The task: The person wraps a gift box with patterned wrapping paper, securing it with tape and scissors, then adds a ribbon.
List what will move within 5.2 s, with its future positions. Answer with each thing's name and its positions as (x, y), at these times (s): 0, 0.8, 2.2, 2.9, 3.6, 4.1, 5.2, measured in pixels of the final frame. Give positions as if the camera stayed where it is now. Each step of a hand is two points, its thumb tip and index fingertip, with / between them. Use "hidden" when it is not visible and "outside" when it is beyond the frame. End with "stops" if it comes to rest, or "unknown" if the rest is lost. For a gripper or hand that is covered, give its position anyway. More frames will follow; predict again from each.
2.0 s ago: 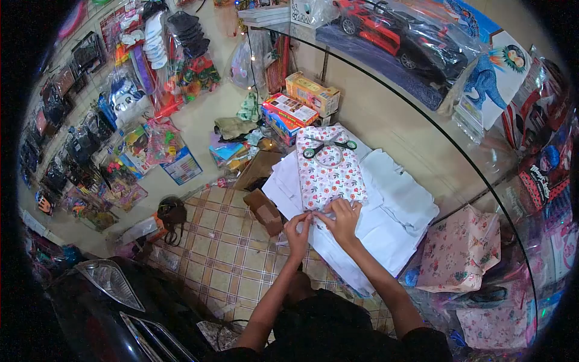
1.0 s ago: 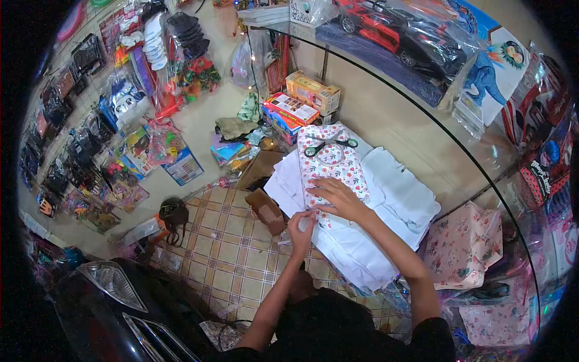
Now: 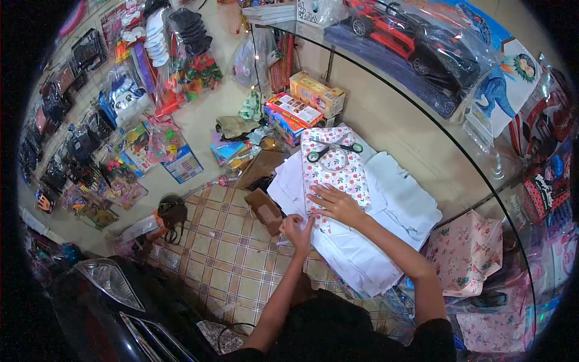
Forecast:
left hand: (312, 218)/(301, 216) (310, 218)/(298, 202) (324, 239)/(329, 230) (326, 230)/(326, 226) (324, 225)/(318, 220) (323, 223)/(315, 220) (343, 243)/(344, 227)
right hand: (315, 216)/(309, 195) (321, 214)/(310, 196) (354, 236)/(351, 232) (354, 231)/(354, 226) (350, 221)/(352, 219) (351, 221)/(356, 219) (362, 238)/(353, 226)

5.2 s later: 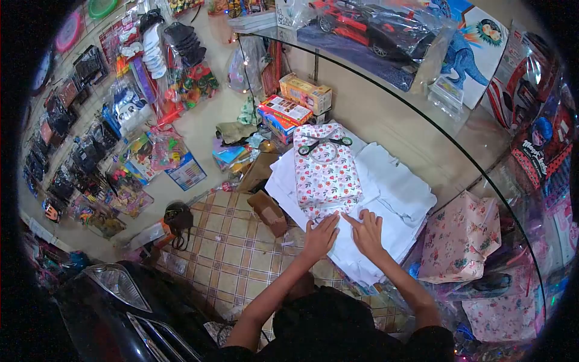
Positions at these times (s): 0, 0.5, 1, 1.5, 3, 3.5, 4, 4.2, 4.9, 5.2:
left hand: (337, 232)/(337, 216) (335, 232)/(337, 218) (323, 222)/(328, 214) (313, 225)/(325, 217) (311, 214)/(309, 207) (310, 208)/(306, 206) (308, 207)/(307, 196) (307, 206)/(307, 188) (299, 211)/(310, 195) (312, 209)/(312, 186)
right hand: (355, 226)/(346, 215) (348, 223)/(344, 211) (346, 223)/(340, 214) (347, 223)/(340, 213) (342, 207)/(342, 204) (339, 206)/(340, 200) (330, 206)/(330, 181) (332, 205)/(330, 182) (344, 203)/(331, 184) (344, 202)/(332, 184)

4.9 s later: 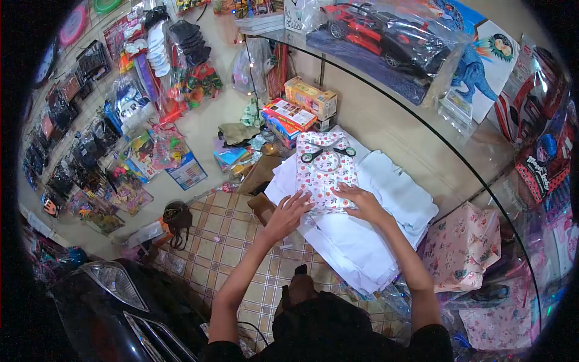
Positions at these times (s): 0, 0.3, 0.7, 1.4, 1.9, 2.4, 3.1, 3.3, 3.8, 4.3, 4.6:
green and black scissors: (327, 151) (327, 151) (323, 148) (333, 135) (327, 146) stops
clear tape roll: (326, 161) (326, 161) (326, 161) (325, 162) (310, 153) (312, 159) (299, 165) (299, 165) (301, 164) (301, 171) (299, 169)
left hand: (301, 217)/(312, 202) (315, 216)/(316, 193) (314, 190)/(310, 173) (313, 164)/(310, 157) (295, 151)/(294, 144) (293, 159)/(287, 141) (307, 179)/(291, 150) (307, 176)/(289, 147) (310, 179)/(292, 147) stops
right hand: (346, 211)/(334, 192) (346, 210)/(335, 191) (336, 158)/(337, 149) (346, 143)/(346, 145) (338, 150)/(340, 132) (321, 177)/(318, 171) (310, 181)/(305, 170) (308, 180)/(305, 169) (308, 174)/(305, 175) (307, 176)/(303, 175) (305, 179)/(300, 174)

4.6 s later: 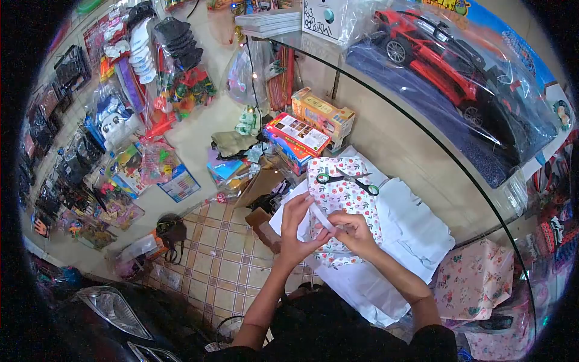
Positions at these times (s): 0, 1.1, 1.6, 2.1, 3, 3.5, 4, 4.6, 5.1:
clear tape roll: (321, 217) (316, 224) (316, 214) (321, 220) (304, 221) (302, 218) (312, 223) (321, 239) (347, 226)
left hand: (331, 232)/(313, 198) (325, 238)/(319, 213) (328, 235)/(291, 190) (325, 236)/(321, 218) (318, 240)/(304, 197) (319, 237)/(310, 195) (321, 238)/(316, 202) (307, 252)/(326, 232) (335, 231)/(329, 217)
right hand: (329, 231)/(322, 224) (323, 225)/(317, 218) (322, 231)/(313, 226) (330, 223)/(325, 217) (313, 223)/(315, 221) (327, 221)/(324, 210) (331, 224)/(333, 219) (335, 244)/(328, 230) (342, 237)/(344, 226)

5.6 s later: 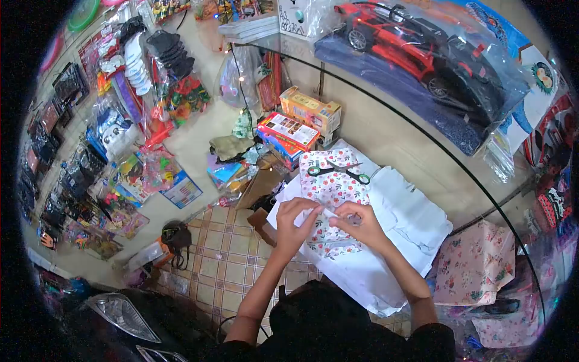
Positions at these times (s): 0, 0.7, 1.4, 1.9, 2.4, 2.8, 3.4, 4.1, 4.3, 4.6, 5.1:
clear tape roll: (344, 218) (341, 214) (351, 197) (350, 199) (347, 199) (348, 199) (349, 199) (343, 197) (344, 197) (346, 199) (345, 193)
left hand: (319, 211)/(317, 207) (299, 195)/(302, 198) (293, 209)/(287, 203) (264, 346)/(274, 335) (268, 355)/(274, 346) (269, 340)/(275, 334) (269, 339)/(277, 337) (328, 219)/(315, 198) (327, 213)/(320, 199) (317, 209)/(318, 200) (312, 213)/(305, 187)
right hand: (332, 220)/(335, 219) (334, 215)/(334, 216) (338, 211)/(344, 207) (338, 206)/(343, 200) (338, 204)/(341, 202) (339, 204)/(341, 204) (338, 209)/(345, 202) (341, 217)/(345, 212) (344, 216)/(346, 211) (343, 217)/(346, 208) (337, 201)/(341, 194)

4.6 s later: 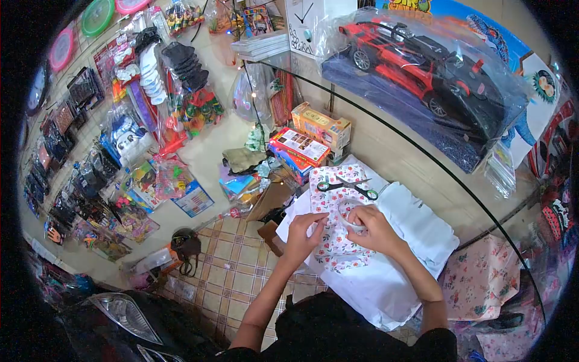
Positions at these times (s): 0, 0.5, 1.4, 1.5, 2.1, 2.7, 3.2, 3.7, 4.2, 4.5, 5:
green and black scissors: (347, 186) (347, 186) (347, 186) (347, 186) (352, 189) (342, 188) (353, 184) (354, 214) (345, 208) (345, 203) (347, 179)
clear tape roll: (352, 214) (353, 209) (338, 213) (337, 214) (337, 219) stops
left hand: (324, 224)/(326, 215) (320, 227)/(313, 201) (308, 226)/(307, 222) (310, 227)/(308, 222) (312, 230)/(310, 225) (306, 232)/(307, 227) (309, 229)/(309, 224) (309, 216)/(309, 213) (315, 212)/(314, 210) (312, 206)/(311, 204) (298, 192)/(296, 189)
right hand: (349, 231)/(353, 223) (344, 216)/(348, 209) (330, 225)/(343, 220) (328, 216)/(339, 211) (330, 195)/(329, 190) (329, 198)/(354, 173) (355, 198)/(365, 183) (377, 231)/(364, 203) (367, 216)/(349, 197) (363, 208)/(350, 195) (361, 190)/(358, 177)

